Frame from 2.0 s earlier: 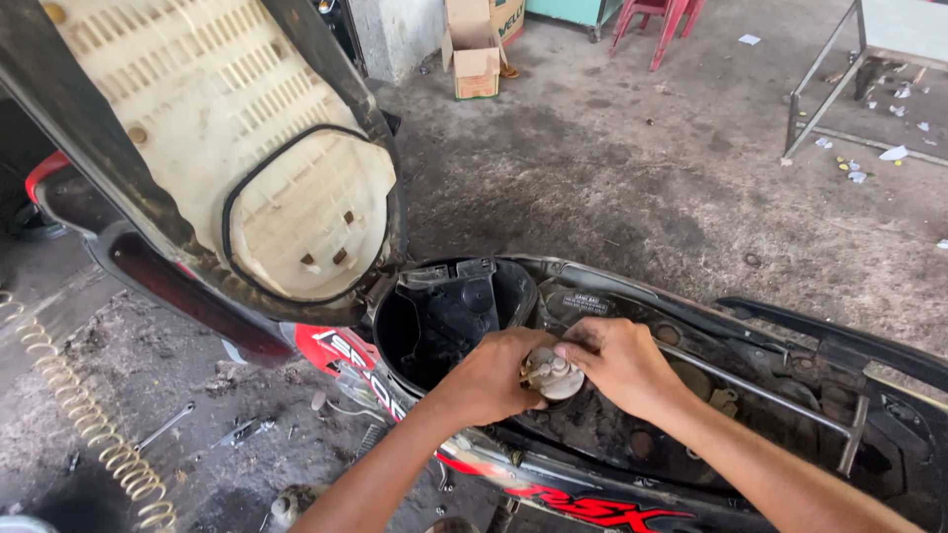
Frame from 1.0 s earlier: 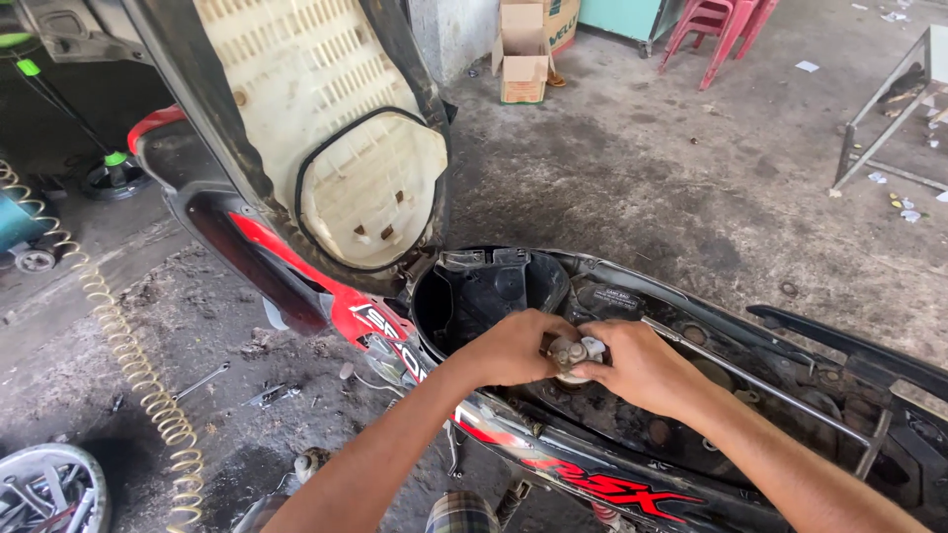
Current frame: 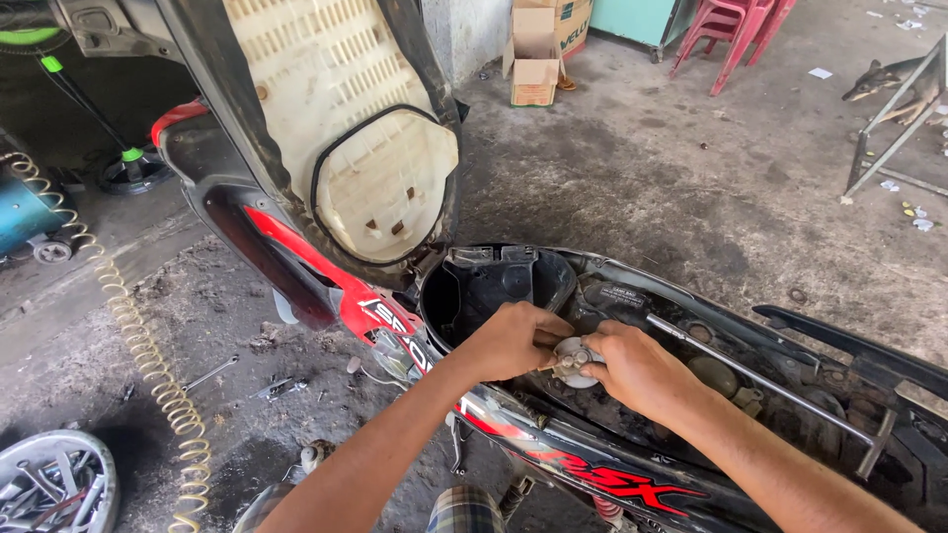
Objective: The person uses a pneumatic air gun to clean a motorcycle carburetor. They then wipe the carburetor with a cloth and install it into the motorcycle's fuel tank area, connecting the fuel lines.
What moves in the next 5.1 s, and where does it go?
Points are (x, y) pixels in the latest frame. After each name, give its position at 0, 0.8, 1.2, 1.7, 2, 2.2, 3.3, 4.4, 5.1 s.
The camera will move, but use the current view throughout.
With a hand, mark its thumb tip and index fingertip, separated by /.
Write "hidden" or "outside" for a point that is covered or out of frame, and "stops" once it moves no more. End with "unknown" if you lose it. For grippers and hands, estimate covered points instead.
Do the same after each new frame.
left hand: (556, 361)/(572, 331) (526, 360)/(527, 342) (544, 370)/(528, 370) (545, 369)/(526, 367) (544, 366)/(530, 368) (547, 365)/(533, 366) (533, 372)/(533, 362) (538, 370)/(527, 352) (568, 377)/(568, 337)
right hand: (585, 373)/(586, 349) (583, 373)/(570, 355) (578, 368)/(570, 357) (578, 371)/(579, 362) (580, 370)/(581, 361) (579, 372)/(578, 363) (587, 360)/(580, 353) (589, 351)/(580, 345) (594, 350)/(579, 337)

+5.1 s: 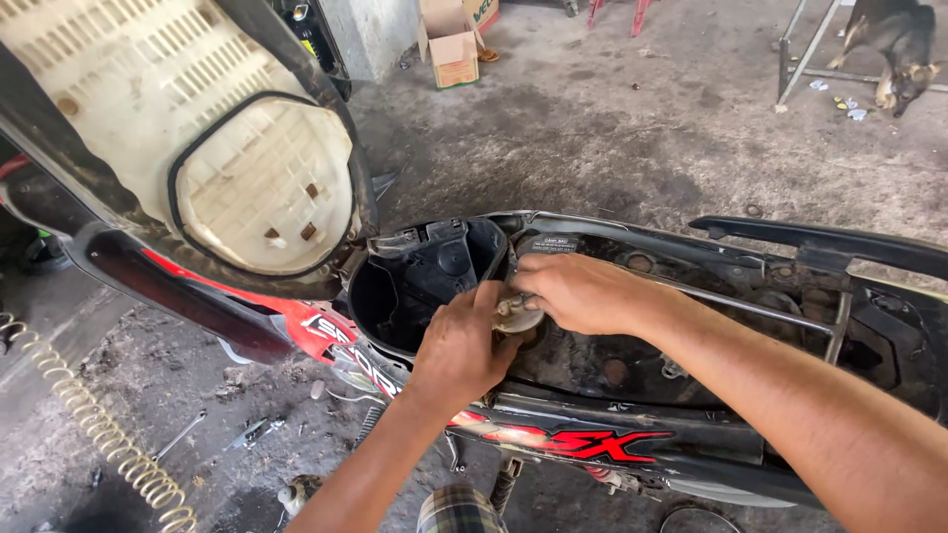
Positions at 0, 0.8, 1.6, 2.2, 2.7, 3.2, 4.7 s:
left hand: (514, 337)/(504, 294) (508, 320)/(489, 276) (505, 318)/(483, 274) (505, 324)/(483, 274) (506, 321)/(484, 275) (504, 318)/(489, 279) (494, 311)/(495, 273)
right hand: (533, 301)/(517, 293) (546, 318)/(555, 310) (547, 346)/(548, 347) (535, 355)/(536, 353) (532, 354)/(538, 353) (541, 343)/(545, 339) (538, 299)/(527, 282)

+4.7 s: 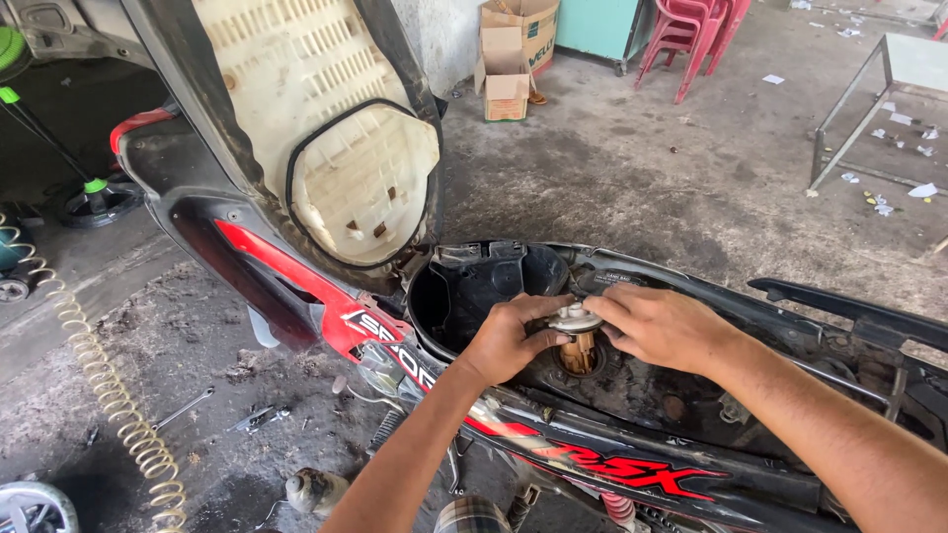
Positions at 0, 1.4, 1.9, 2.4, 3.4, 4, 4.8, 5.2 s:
left hand: (564, 331)/(570, 295) (556, 336)/(579, 309) (553, 325)/(592, 283) (548, 326)/(576, 290) (568, 316)/(574, 292) (566, 327)/(566, 296) (584, 332)/(575, 285) (579, 327)/(587, 294)
right hand: (606, 327)/(597, 309) (617, 341)/(592, 309) (618, 342)/(581, 305) (619, 339)/(587, 310) (614, 340)/(573, 322) (616, 332)/(562, 287) (593, 329)/(580, 303) (581, 334)/(585, 308)

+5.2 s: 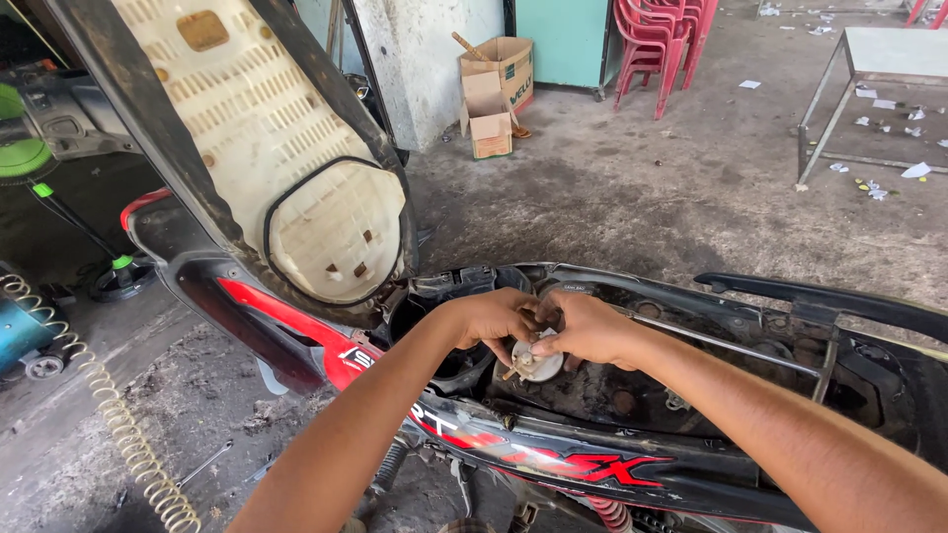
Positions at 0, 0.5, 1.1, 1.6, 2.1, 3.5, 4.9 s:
left hand: (538, 344)/(548, 313) (539, 342)/(549, 332) (530, 340)/(530, 330) (528, 329)/(527, 321) (523, 324)/(521, 330) (523, 338)/(519, 334) (509, 346)/(512, 337)
right hand: (535, 350)/(541, 325) (537, 345)/(549, 331) (547, 336)/(558, 333) (551, 317)/(560, 322) (546, 310)/(554, 321) (549, 349)/(544, 324) (549, 358)/(535, 337)

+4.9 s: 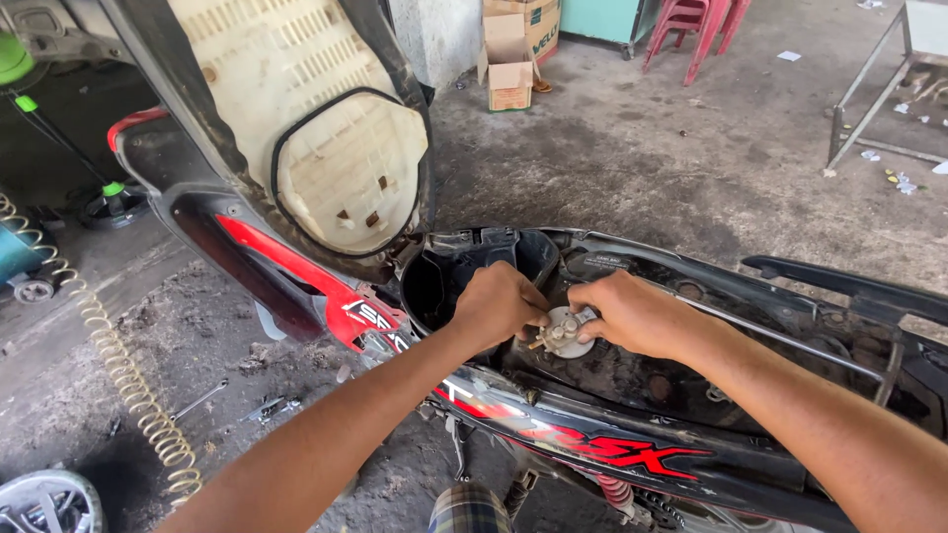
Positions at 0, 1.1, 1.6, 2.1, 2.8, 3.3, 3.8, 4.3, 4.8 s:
fuel pump assembly with round white cap: (567, 333) (589, 341) (608, 352) (591, 347) (552, 332) (590, 338) (594, 347) (582, 354) (588, 348)
left hand: (539, 316)/(542, 306) (468, 302)/(475, 293) (472, 298)/(478, 298) (484, 301)/(492, 298) (545, 353)/(546, 318) (581, 351)/(577, 328) (594, 377)/(592, 329) (585, 382)/(580, 340) (593, 374)/(587, 330)
right hand: (582, 333)/(567, 309) (606, 378)/(576, 323) (626, 391)/(600, 342) (612, 381)/(586, 335) (608, 354)/(607, 316) (640, 323)/(622, 313) (623, 316)/(618, 317) (584, 318)/(588, 324) (602, 296)/(603, 314)

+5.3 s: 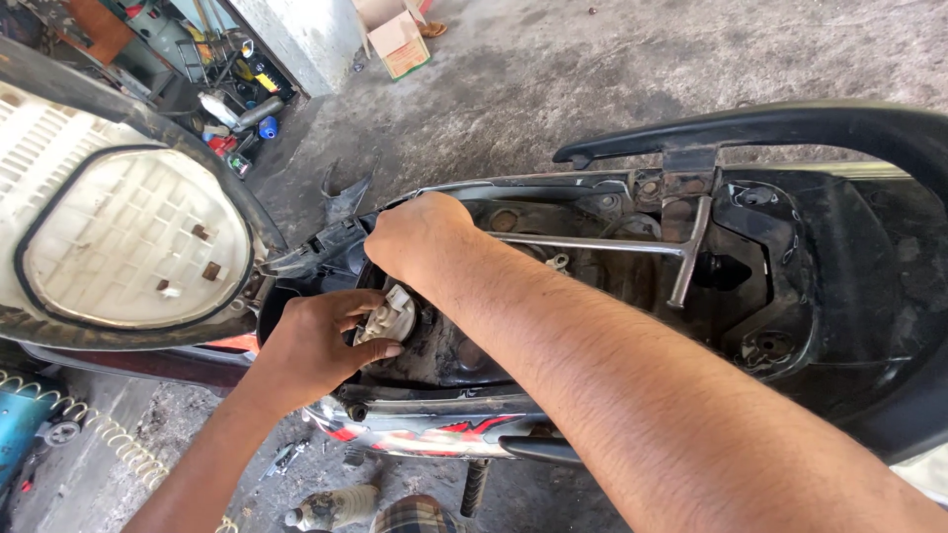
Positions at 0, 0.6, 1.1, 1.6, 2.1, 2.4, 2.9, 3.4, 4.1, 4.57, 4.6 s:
left hand: (395, 350)/(379, 304) (386, 356)/(383, 304) (382, 357)/(383, 306) (373, 353)/(377, 302) (370, 350)/(377, 303) (379, 346)/(385, 300) (387, 349)/(391, 299) (370, 332)/(381, 296) (399, 324)/(396, 317) stops
right hand: (411, 246)/(409, 264) (423, 250)/(417, 268) (418, 251)/(412, 268) (425, 254)/(413, 268) (436, 268)/(428, 258) (433, 274)/(433, 257) (435, 275)/(435, 259) (404, 323)/(408, 300) (411, 329)/(411, 310) stops

